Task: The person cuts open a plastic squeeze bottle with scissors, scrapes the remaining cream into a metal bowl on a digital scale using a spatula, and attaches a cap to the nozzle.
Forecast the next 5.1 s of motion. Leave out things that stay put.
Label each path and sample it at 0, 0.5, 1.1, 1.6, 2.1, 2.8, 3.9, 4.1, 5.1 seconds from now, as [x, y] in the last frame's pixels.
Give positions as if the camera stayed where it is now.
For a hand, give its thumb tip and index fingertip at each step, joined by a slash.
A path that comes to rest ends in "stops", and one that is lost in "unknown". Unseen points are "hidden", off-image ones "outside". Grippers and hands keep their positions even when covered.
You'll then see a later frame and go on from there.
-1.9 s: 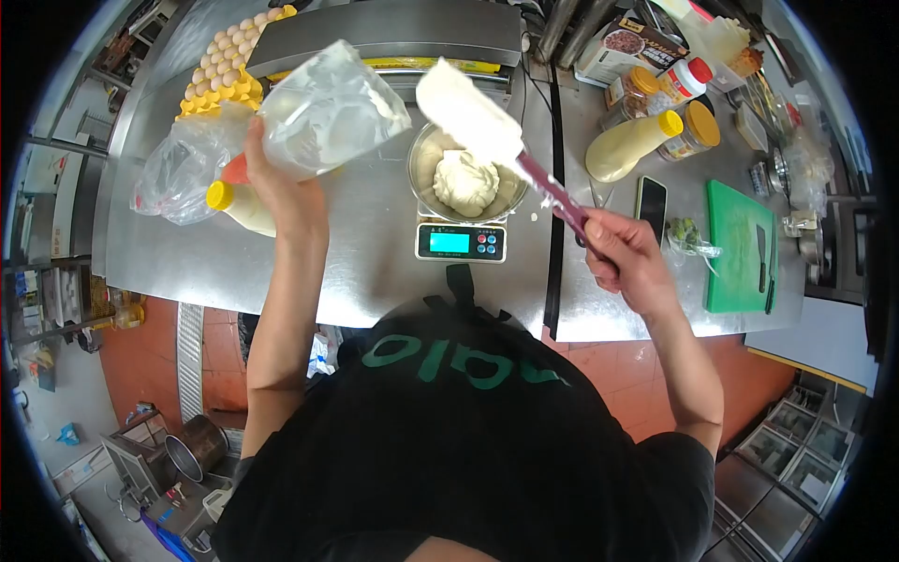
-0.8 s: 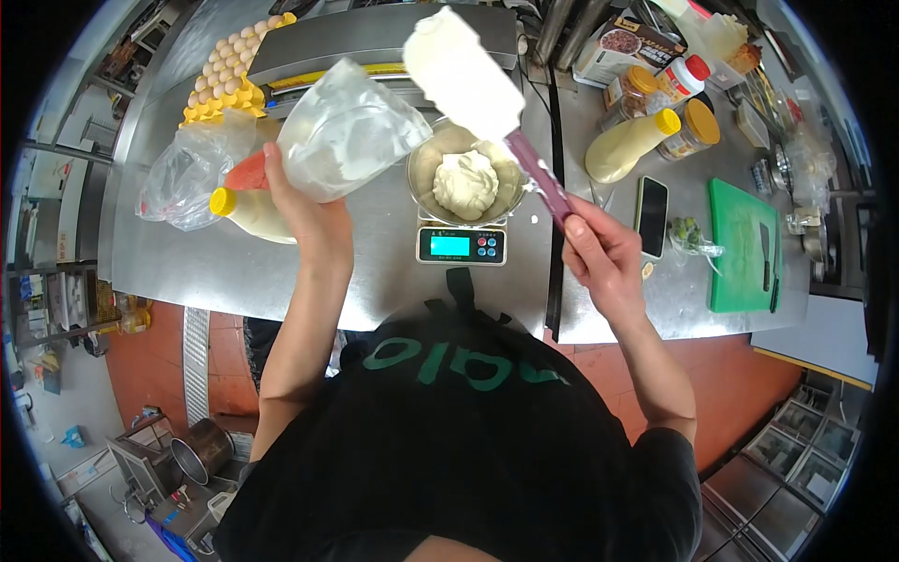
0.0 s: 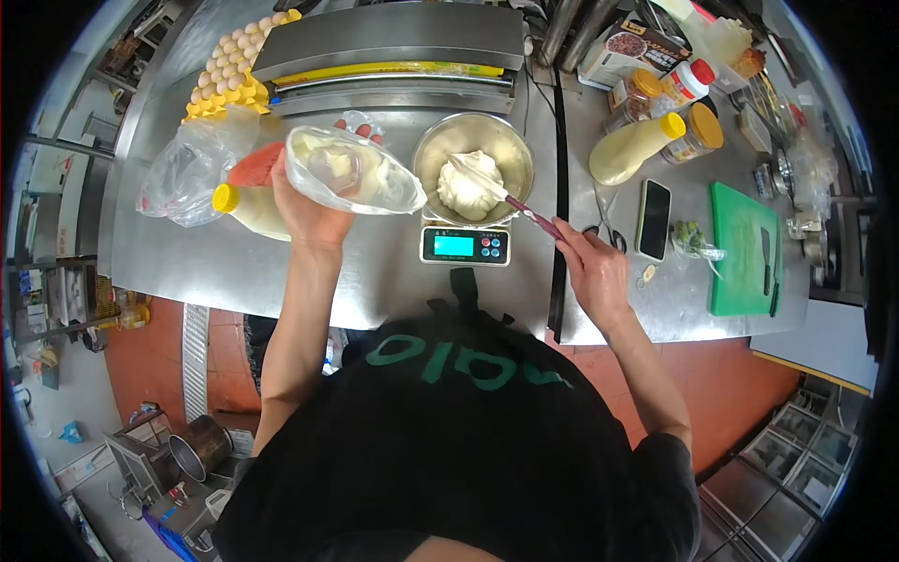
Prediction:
white spatula with purple handle: [513, 202] [487, 188] [449, 132] [442, 137] [406, 147] [396, 141] [435, 197] [432, 207] [479, 185]
bottom half of clear plastic squeeze bottle: [348, 171] [375, 151] [399, 186] [393, 195] [353, 187] [349, 165] [372, 141] [372, 142] [317, 120]
left hand: [283, 148]/[331, 125] [320, 141]/[355, 118] [368, 134]/[420, 138] [369, 142]/[409, 142] [333, 126]/[380, 132] [318, 120]/[356, 123] [309, 96]/[322, 94] [304, 86]/[317, 80] [237, 113]/[259, 100]
right hand: [565, 245]/[559, 219] [581, 242]/[575, 212] [530, 135]/[483, 115] [496, 115]/[494, 110] [492, 139]/[490, 127] [464, 137]/[450, 122] [478, 212]/[464, 214] [474, 229]/[455, 236] [543, 240]/[516, 240]

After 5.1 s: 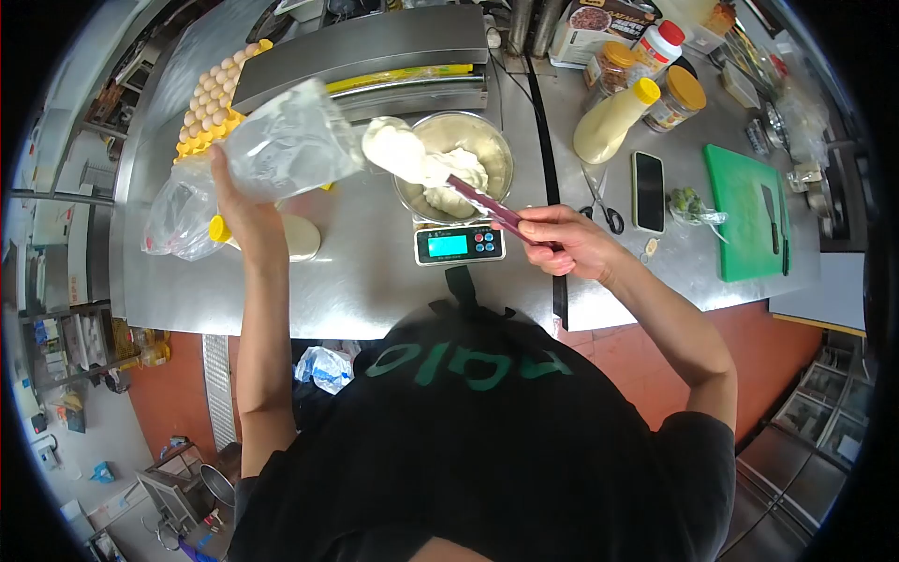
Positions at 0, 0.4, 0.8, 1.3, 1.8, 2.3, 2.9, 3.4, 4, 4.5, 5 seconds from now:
white spatula with purple handle: [452, 181] [489, 180] [488, 176] [486, 170] [461, 162] [409, 168] [408, 178] [440, 123] [454, 134] [448, 134] [475, 144]
bottom half of clear plastic squeeze bottle: [291, 143] [287, 160] [293, 171] [312, 177] [348, 163] [357, 161] [337, 144] [326, 151] [335, 153] [346, 159] [307, 113]
left hand: [215, 150]/[236, 134] [227, 178]/[253, 147] [240, 185]/[264, 150] [243, 187]/[276, 153] [277, 164]/[314, 138] [289, 153]/[315, 138] [255, 141]/[274, 121] [256, 139]/[284, 122] [266, 133]/[291, 120] [286, 126]/[307, 118] [243, 108]/[267, 91]
right hand: [523, 225]/[498, 229] [552, 225]/[545, 198] [550, 227]/[543, 197] [544, 219]/[539, 193] [550, 212]/[536, 189] [528, 178]/[466, 151] [499, 233]/[455, 234] [573, 143]/[538, 104] [573, 128]/[537, 103] [560, 134]/[512, 110] [560, 186]/[528, 180]

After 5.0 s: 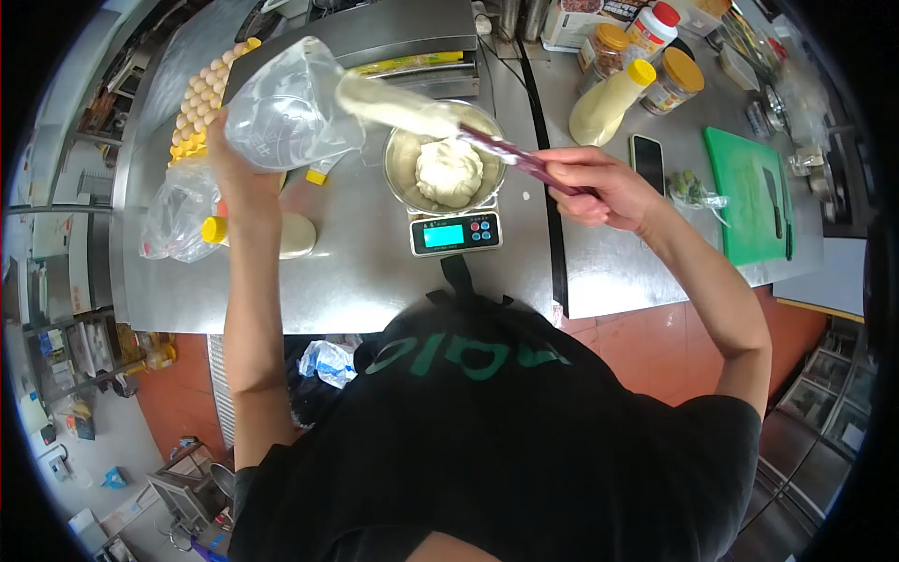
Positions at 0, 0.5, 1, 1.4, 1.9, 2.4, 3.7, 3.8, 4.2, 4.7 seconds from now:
white spatula with purple handle: [462, 132] [492, 93] [475, 140] [509, 134] [514, 134] [441, 133] [494, 131] [522, 116] [580, 153] [610, 158]
bottom half of clear plastic squeeze bottle: [292, 110] [329, 116] [343, 104] [302, 106] [327, 114] [365, 121] [351, 125] [336, 126] [325, 109] [312, 131]
left hand: [226, 110]/[250, 91] [264, 74]/[266, 73] [274, 63]/[279, 110] [225, 96]/[250, 92] [243, 99]/[267, 81] [269, 110]/[297, 86] [275, 145]/[297, 119] [270, 139]/[290, 115] [265, 134]/[297, 99] [241, 146]/[275, 108]
right hand: [552, 171]/[520, 167] [627, 123]/[577, 88] [583, 167]/[558, 133] [615, 167]/[595, 138] [607, 163]/[593, 135] [528, 163]/[507, 149] [555, 195]/[519, 189] [582, 193]/[545, 184] [626, 227]/[594, 209] [658, 238]/[638, 203]

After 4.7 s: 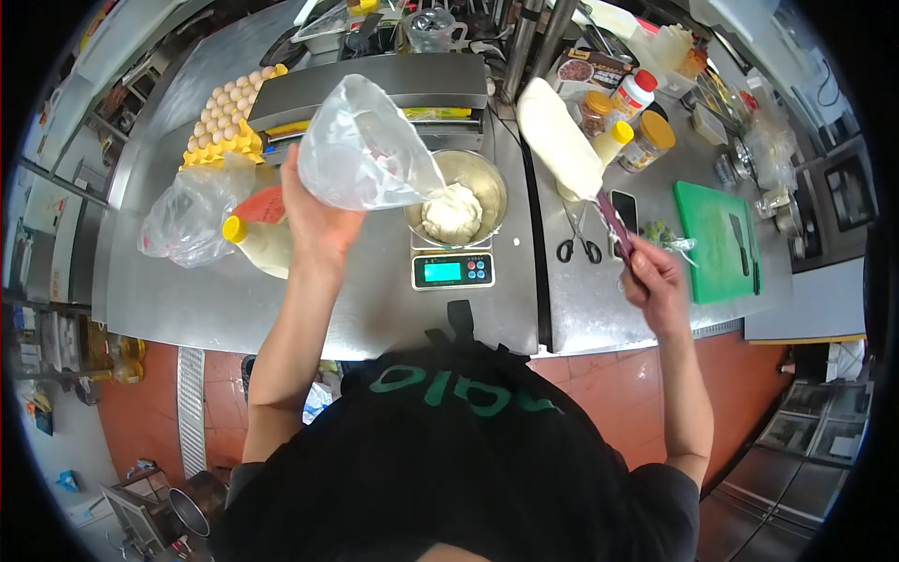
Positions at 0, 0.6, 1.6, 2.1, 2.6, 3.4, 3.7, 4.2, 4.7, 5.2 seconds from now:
white spatula with purple handle: [597, 194] [540, 173] [488, 205] [517, 192] [463, 206] [460, 197] [468, 189] [471, 226] [465, 202] [451, 203]
bottom half of clear plastic squeeze bottle: [362, 149] [370, 149] [402, 213] [384, 199] [386, 192] [392, 203] [384, 213] [400, 206] [385, 180] [385, 158]
left hand: [299, 146]/[333, 122] [301, 128]/[336, 111] [358, 198]/[391, 185] [337, 185]/[371, 168] [322, 167]/[352, 150] [308, 175]/[337, 156] [311, 170]/[328, 166] [349, 151]/[371, 149] [335, 140]/[352, 136] [325, 109]/[340, 106]
right hand: [636, 253]/[619, 229] [639, 226]/[631, 191] [537, 247]/[532, 222] [587, 239]/[576, 217] [565, 218]/[554, 201] [535, 203]/[521, 209] [575, 190]/[563, 170] [599, 205]/[569, 190] [591, 189]/[548, 166] [542, 214]/[531, 199]

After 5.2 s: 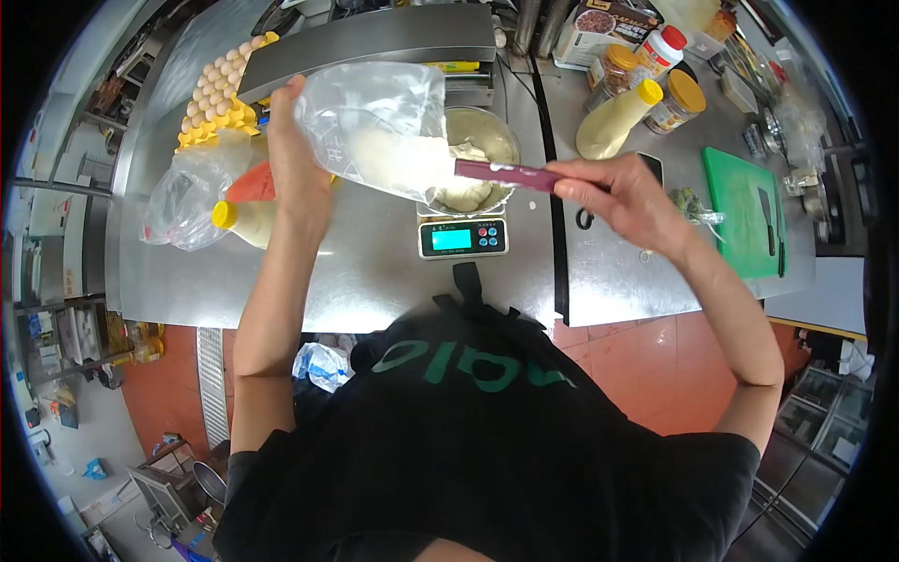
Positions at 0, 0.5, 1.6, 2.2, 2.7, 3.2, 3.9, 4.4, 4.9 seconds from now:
white spatula with purple handle: [457, 167] [547, 183] [487, 174] stops
bottom half of clear plastic squeeze bottle: [372, 126] [267, 157] [306, 204] [320, 297] [294, 327] [311, 310] [306, 314] [303, 309] [313, 299]
top half of clear plastic squeeze bottle with yellow cap: [340, 143] [340, 143] [340, 143] [340, 143] [320, 184] [258, 290] [263, 284] [279, 294] [309, 288]
left hand: [295, 80]/[316, 74] [224, 136]/[260, 105] [271, 197]/[307, 174] [301, 299]/[330, 284] [271, 333]/[292, 315] [275, 296]/[304, 270] [269, 316]/[292, 288] [265, 308]/[293, 280] [269, 288]/[300, 272]
right hand: [558, 189]/[544, 169] [611, 232]/[572, 238] [585, 155]/[573, 145] [373, 236]/[373, 233] [317, 193]/[309, 185] [262, 305]/[243, 265] [255, 286]/[247, 252] [280, 299]/[267, 263] [304, 276]/[286, 248]

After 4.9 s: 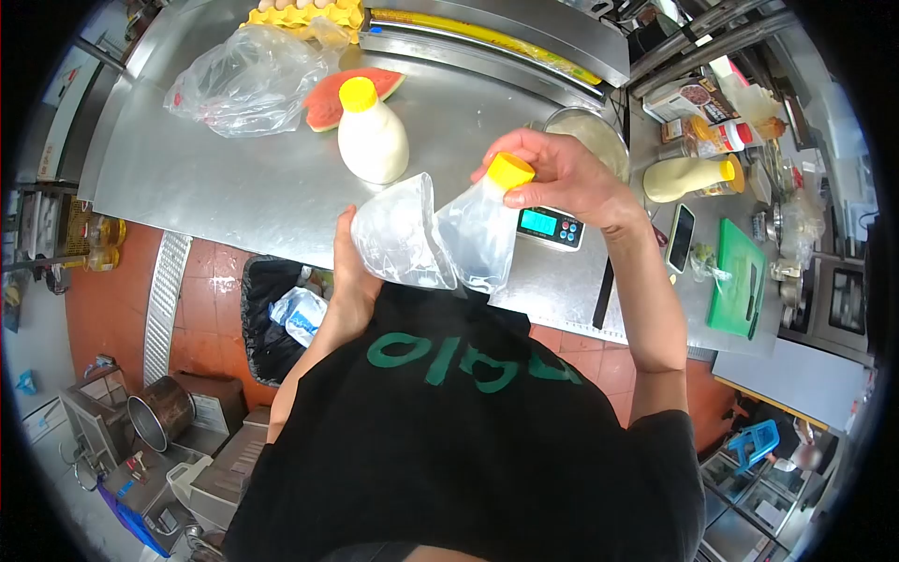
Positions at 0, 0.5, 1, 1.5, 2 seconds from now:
bottom half of clear plastic squeeze bottle: [402, 236] [423, 238] [422, 229] [416, 222] [413, 215]
top half of clear plastic squeeze bottle with yellow cap: [485, 219] [491, 189] [493, 176] [494, 168] [499, 175]
left hand: [352, 207]/[392, 201] [373, 201]/[415, 198] [377, 202]/[415, 197] [375, 198]/[414, 200] [377, 183]/[413, 183]
right hand: [510, 205]/[486, 165] [516, 175]/[499, 139] [528, 144]/[509, 135] [521, 163]/[515, 124] [532, 171]/[525, 130]

